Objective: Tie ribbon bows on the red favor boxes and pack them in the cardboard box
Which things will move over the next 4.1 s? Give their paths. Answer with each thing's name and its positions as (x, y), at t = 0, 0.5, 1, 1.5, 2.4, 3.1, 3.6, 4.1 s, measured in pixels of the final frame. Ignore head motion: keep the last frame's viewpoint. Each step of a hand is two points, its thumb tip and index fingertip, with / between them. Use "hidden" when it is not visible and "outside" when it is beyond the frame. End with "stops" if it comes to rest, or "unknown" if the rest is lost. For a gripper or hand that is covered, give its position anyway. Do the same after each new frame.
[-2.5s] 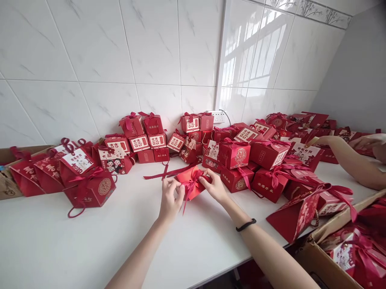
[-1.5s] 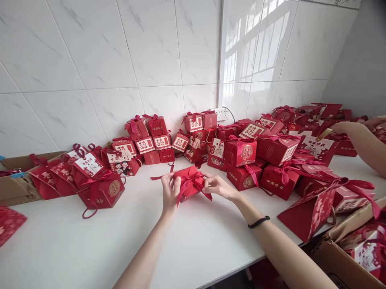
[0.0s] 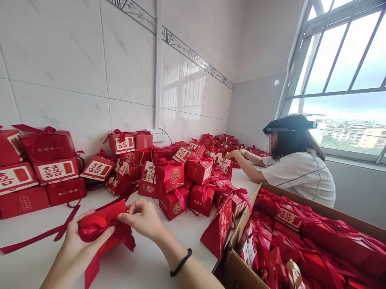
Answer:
plain red favor box with ribbon bow: (106, 227) (105, 229) (104, 230) (107, 232) (107, 231) (105, 239) (130, 254) outside
left hand: (112, 223)/(91, 211) (115, 228)/(93, 209) (119, 217)/(95, 207) (92, 236)/(93, 231) (88, 233)/(81, 236) (88, 234)/(82, 229) (103, 236)/(105, 226) (149, 254)/(148, 253)
right hand: (111, 218)/(130, 219) (106, 226)/(130, 220) (111, 225)/(131, 220) (118, 220)/(133, 221) (121, 215)/(135, 217) (109, 255)/(123, 202) (131, 286)/(152, 210) outside

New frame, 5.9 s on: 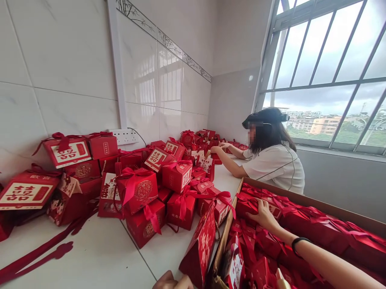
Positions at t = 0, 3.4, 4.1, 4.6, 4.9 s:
red favor box with double-happiness label: (174, 150) (175, 151) (176, 150) (191, 138) (178, 177)
right hand: (248, 211)/(252, 200) (173, 153)/(184, 147) (176, 149)/(186, 143) (192, 146)/(200, 128) (187, 190)/(187, 147)

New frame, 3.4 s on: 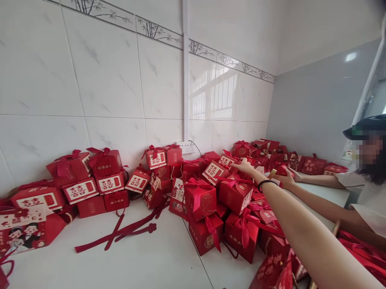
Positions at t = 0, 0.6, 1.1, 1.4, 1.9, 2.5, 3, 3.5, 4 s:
red favor box with double-happiness label: (230, 163) (232, 162) (256, 155) (252, 202) (189, 268) outside outside outside outside
right hand: (229, 165)/(239, 159) (232, 161)/(242, 155) (256, 164)/(266, 144) (259, 218)/(262, 173) outside/(197, 254) outside outside unknown

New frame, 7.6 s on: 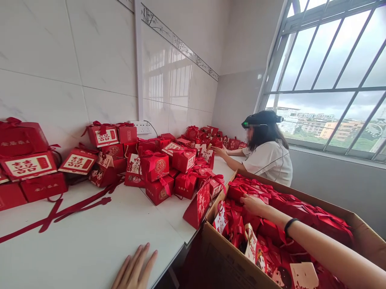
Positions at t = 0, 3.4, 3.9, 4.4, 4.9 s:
red favor box with double-happiness label: hidden (102, 219) (82, 225) (91, 224) (82, 224)
right hand: (245, 204)/(241, 204) (120, 223)/(123, 196) (111, 189)/(97, 199) (111, 202)/(114, 208) (101, 203)/(113, 207)

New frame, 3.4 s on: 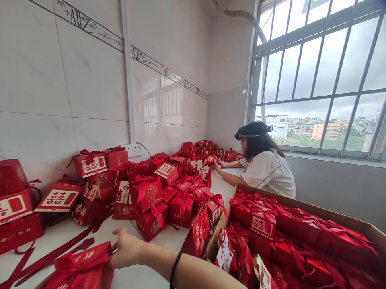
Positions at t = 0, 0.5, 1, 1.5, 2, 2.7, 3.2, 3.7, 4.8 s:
red favor box with double-happiness label: (81, 271) (52, 287) (63, 286) (50, 288) (59, 287) outside outside outside (66, 279)
right hand: (102, 276)/(110, 234) (94, 229)/(77, 245) (91, 249)/(97, 255) (77, 253)/(94, 254) (81, 258)/(99, 254) (85, 252)/(101, 251) (87, 249)/(104, 250) (90, 250)/(101, 242) outside/(83, 236)

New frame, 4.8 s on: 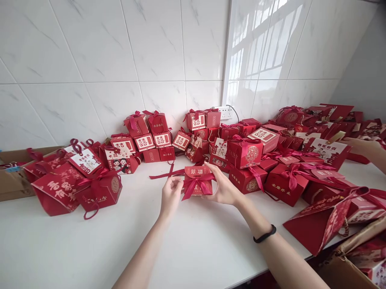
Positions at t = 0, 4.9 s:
left hand: (183, 179)/(181, 179) (208, 207)/(209, 207)
right hand: (202, 196)/(203, 162) (360, 202)/(370, 207)

